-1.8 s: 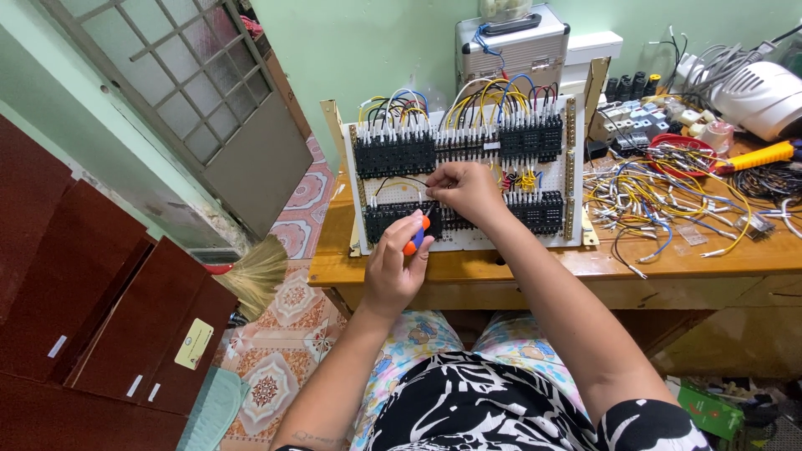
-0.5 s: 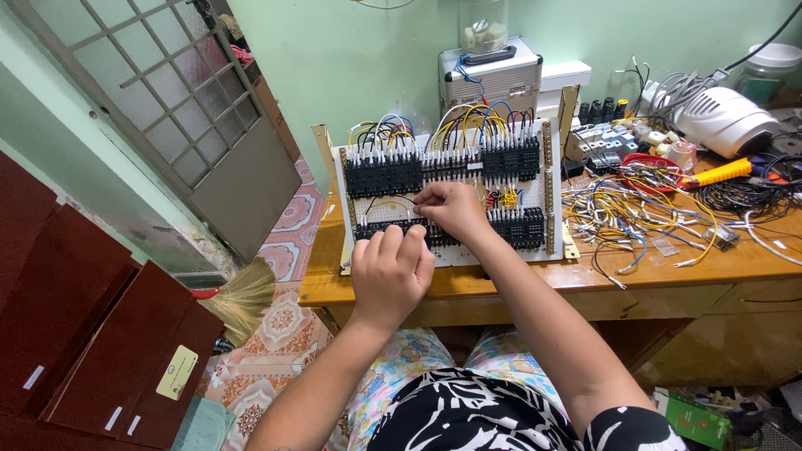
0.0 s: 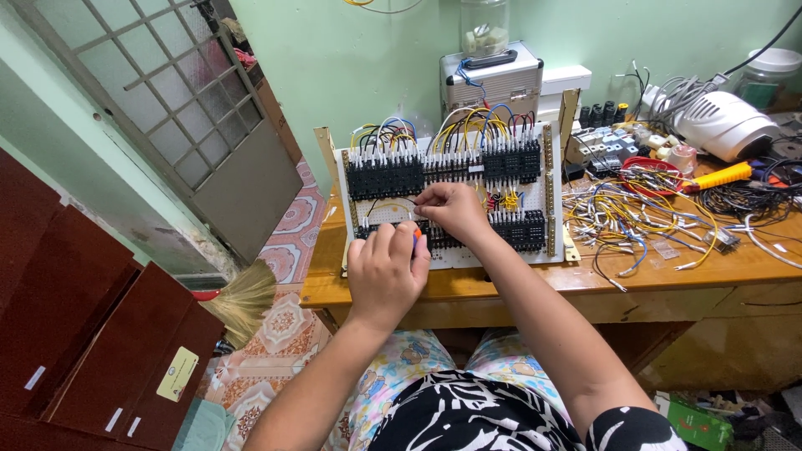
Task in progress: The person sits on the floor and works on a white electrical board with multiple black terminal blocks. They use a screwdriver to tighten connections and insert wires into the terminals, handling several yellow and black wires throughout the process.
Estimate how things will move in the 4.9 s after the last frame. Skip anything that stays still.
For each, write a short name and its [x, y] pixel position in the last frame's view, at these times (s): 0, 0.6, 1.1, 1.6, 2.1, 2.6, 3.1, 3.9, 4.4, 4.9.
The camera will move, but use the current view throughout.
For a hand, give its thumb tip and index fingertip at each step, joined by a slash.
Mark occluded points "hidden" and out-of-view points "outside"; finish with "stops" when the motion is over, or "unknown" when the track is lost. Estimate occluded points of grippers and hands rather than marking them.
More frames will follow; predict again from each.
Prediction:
orange and blue screwdriver: [416, 234] [417, 237] [417, 237] [384, 248] [381, 262] [389, 262] [399, 245] [405, 246] stops
left hand: [420, 242]/[413, 232] [417, 246]/[414, 235] [429, 238]/[412, 234] [391, 254]/[377, 251] [386, 269]/[374, 264] [394, 271]/[382, 266] [408, 254]/[394, 249] [418, 254]/[405, 251] stops

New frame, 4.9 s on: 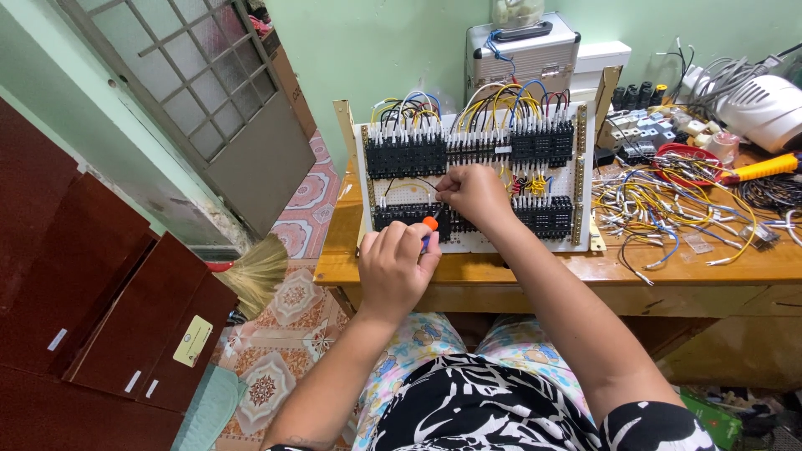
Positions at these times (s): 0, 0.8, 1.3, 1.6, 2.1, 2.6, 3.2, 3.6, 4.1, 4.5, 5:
orange and blue screwdriver: [429, 229] [438, 232] [433, 222] [435, 222] [441, 227] [435, 222] [441, 228] [453, 249] [447, 229] [439, 255] [431, 285]
left hand: [436, 236]/[427, 233] [446, 233]/[452, 214] [434, 240]/[434, 220] [446, 242]/[433, 213] [461, 254]/[459, 228] [444, 245]/[432, 206] [462, 251]/[462, 231] [449, 250]/[457, 232] [461, 250]/[463, 234] [452, 247]/[465, 227] [427, 294]/[414, 269]

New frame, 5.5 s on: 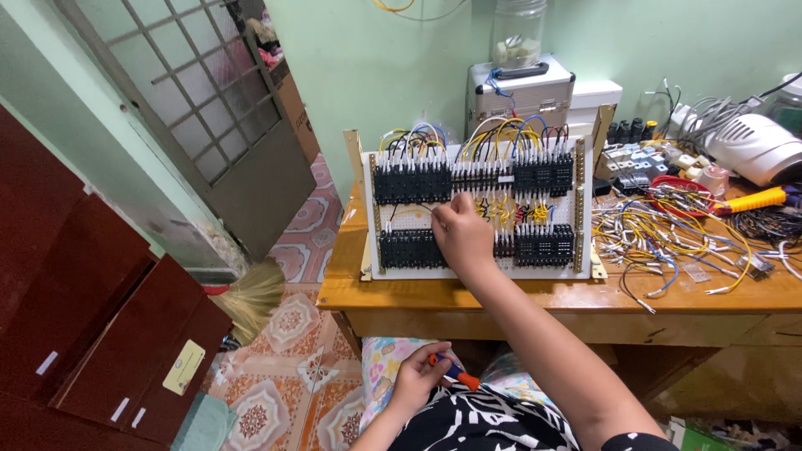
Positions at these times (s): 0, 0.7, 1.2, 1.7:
orange and blue screwdriver: [456, 373] [456, 372] [455, 374] [457, 391]
right hand: [433, 217]/[437, 220] [449, 216]/[449, 216] [449, 212]/[447, 207] [508, 320]/[504, 310]

